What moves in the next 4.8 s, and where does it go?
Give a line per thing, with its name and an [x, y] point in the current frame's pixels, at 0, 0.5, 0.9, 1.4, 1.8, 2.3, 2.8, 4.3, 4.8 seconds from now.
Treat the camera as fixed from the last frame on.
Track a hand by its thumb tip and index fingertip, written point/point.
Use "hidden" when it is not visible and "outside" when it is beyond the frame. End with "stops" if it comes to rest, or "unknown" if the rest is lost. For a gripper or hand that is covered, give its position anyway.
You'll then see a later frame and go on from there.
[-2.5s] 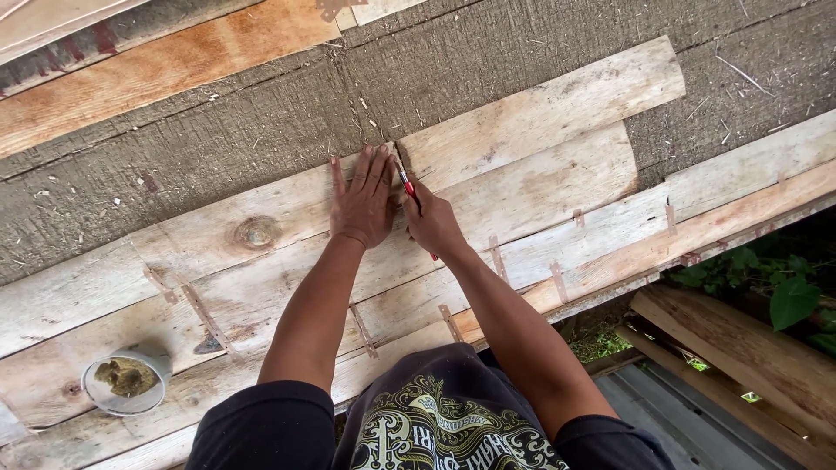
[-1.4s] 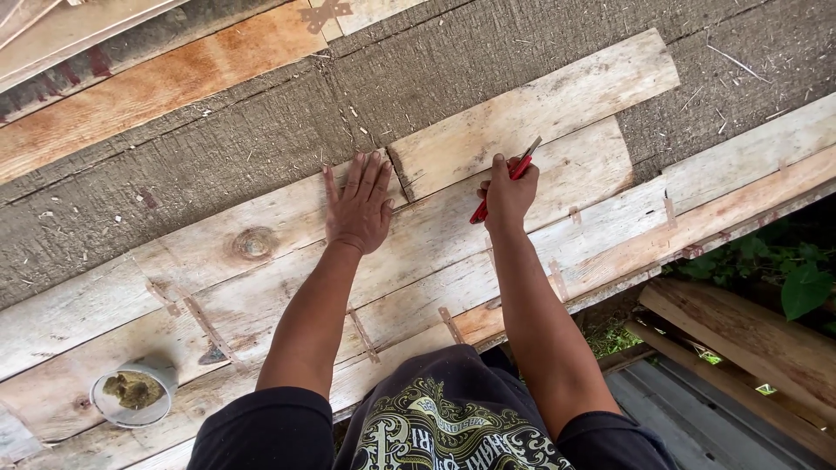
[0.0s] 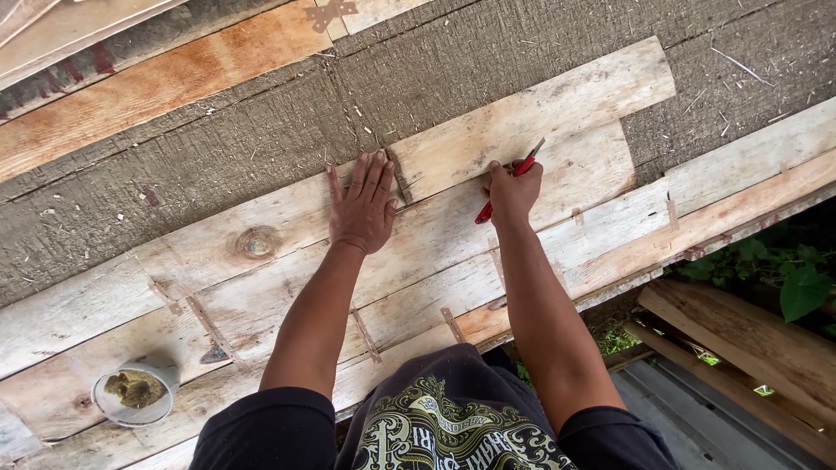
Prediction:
red utility knife: [521, 168] [522, 169] [503, 169] [401, 171] [394, 166] [390, 159] [389, 158] [401, 191] [407, 209]
right hand: [493, 163]/[514, 163] [494, 163]/[513, 166] [489, 164]/[494, 160] [401, 178]/[409, 184] [395, 180]/[403, 178] [395, 178]/[397, 177] [396, 178]/[398, 177] [402, 215]/[409, 211] [409, 230]/[415, 227]

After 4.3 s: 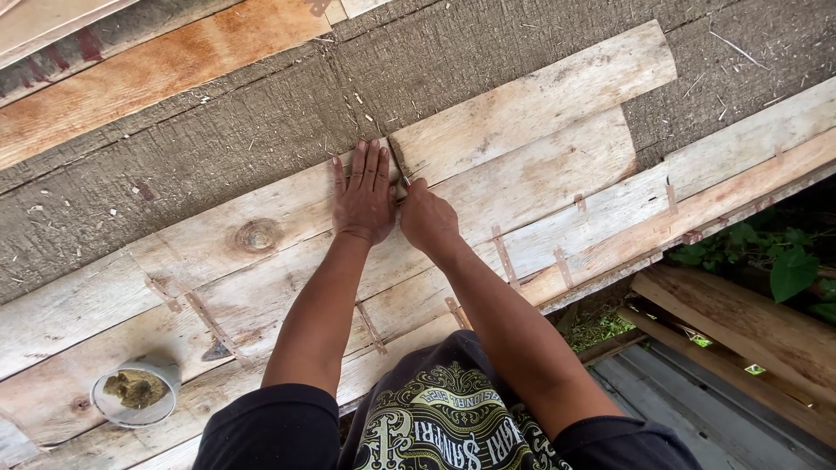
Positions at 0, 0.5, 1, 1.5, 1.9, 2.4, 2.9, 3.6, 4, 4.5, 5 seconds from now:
red utility knife: [405, 183] [412, 201] [418, 209] [423, 197] [420, 194] [399, 158] [394, 153] [395, 146] [399, 162] [407, 180] [414, 199]
right hand: [407, 207]/[413, 203] [414, 222]/[419, 219] [423, 233]/[426, 232] [422, 214]/[427, 219] [417, 204]/[423, 209] [396, 170]/[404, 172] [394, 169]/[403, 168] [396, 166]/[405, 163] [400, 186]/[410, 184] [408, 207]/[418, 202] [418, 223]/[423, 222]

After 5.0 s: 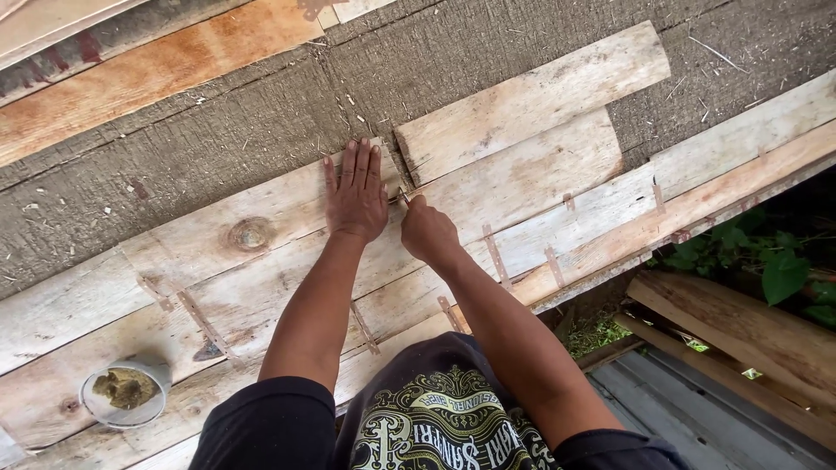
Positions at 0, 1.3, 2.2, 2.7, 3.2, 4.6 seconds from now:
red utility knife: [405, 197] [403, 172] [383, 147] [390, 164] [405, 190] [383, 147]
right hand: [409, 220]/[414, 219] [401, 187]/[410, 191] [388, 168]/[393, 166] [391, 185]/[399, 183] [403, 216]/[411, 213] [382, 162]/[392, 162]

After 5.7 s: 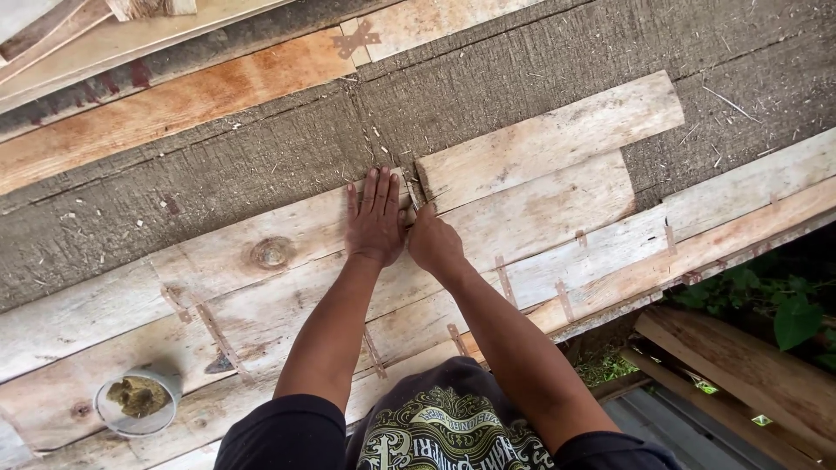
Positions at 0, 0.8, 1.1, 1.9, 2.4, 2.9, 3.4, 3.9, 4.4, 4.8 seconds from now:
red utility knife: [417, 204] [416, 210] [419, 214] [430, 236] [424, 218] [423, 216] [422, 217] [424, 218] [425, 233] [417, 202]
right hand: [414, 229]/[422, 224] [414, 232]/[423, 228] [414, 234]/[424, 234] [432, 254]/[439, 257] [420, 233]/[427, 236] [419, 234]/[426, 235] [417, 238]/[425, 236] [419, 243]/[427, 240] [426, 253]/[433, 252] [415, 222]/[423, 222]

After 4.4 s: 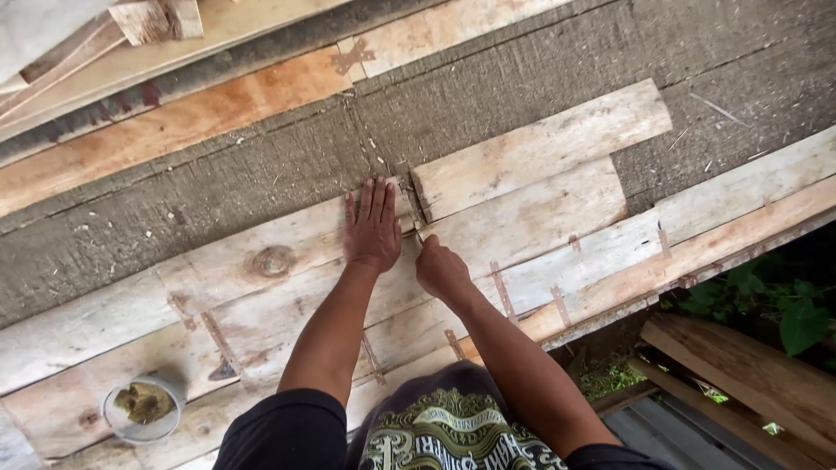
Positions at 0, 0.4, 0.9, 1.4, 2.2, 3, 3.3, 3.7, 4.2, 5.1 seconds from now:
red utility knife: [419, 239] [411, 209] [409, 202] [412, 213] [412, 213] [409, 207] [416, 224] [409, 202] [399, 183] [416, 217]
right hand: [421, 259]/[427, 258] [410, 228]/[418, 229] [401, 223]/[413, 226] [412, 236]/[421, 235] [410, 227]/[419, 229] [406, 229]/[415, 230] [417, 247]/[422, 248] [407, 216]/[416, 219] [398, 199]/[408, 198] [414, 239]/[421, 239]

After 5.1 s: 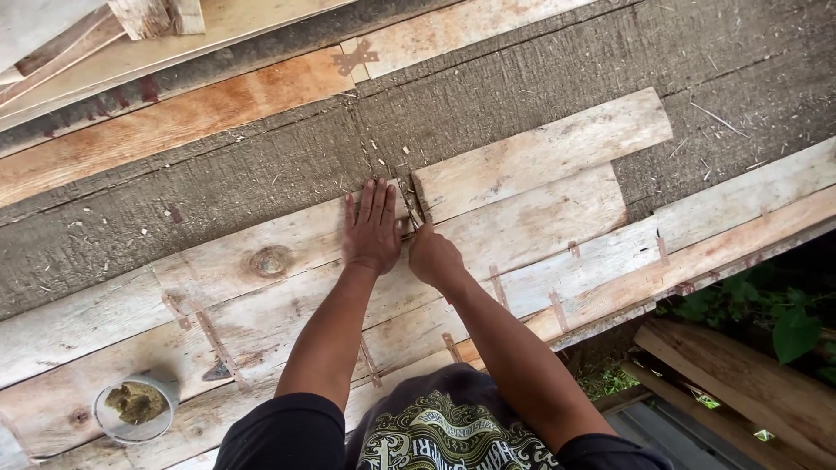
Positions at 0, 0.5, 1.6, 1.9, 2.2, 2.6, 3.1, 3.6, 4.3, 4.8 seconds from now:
red utility knife: [417, 222] [401, 191] [440, 223] [427, 216] [430, 205] [447, 208] [446, 207] [446, 206] [446, 205] [421, 197]
small wood offcut: hidden hidden hidden hidden hidden [416, 210] [416, 210] [417, 205] [401, 184] [371, 137]
left hand: [398, 223]/[392, 188] [398, 229]/[391, 189] [399, 222]/[392, 186] [402, 214]/[398, 187] [402, 212]/[397, 189] [417, 228]/[407, 182] [412, 219]/[408, 198] [410, 207]/[406, 202] [406, 183]/[402, 187] [396, 198]/[388, 186]
right hand: [415, 245]/[422, 244] [400, 205]/[410, 203] [429, 237]/[442, 230] [419, 234]/[432, 222] [422, 222]/[433, 216] [433, 213]/[437, 206] [432, 212]/[438, 207] [430, 211]/[437, 207] [431, 213]/[437, 208] [407, 212]/[420, 205]

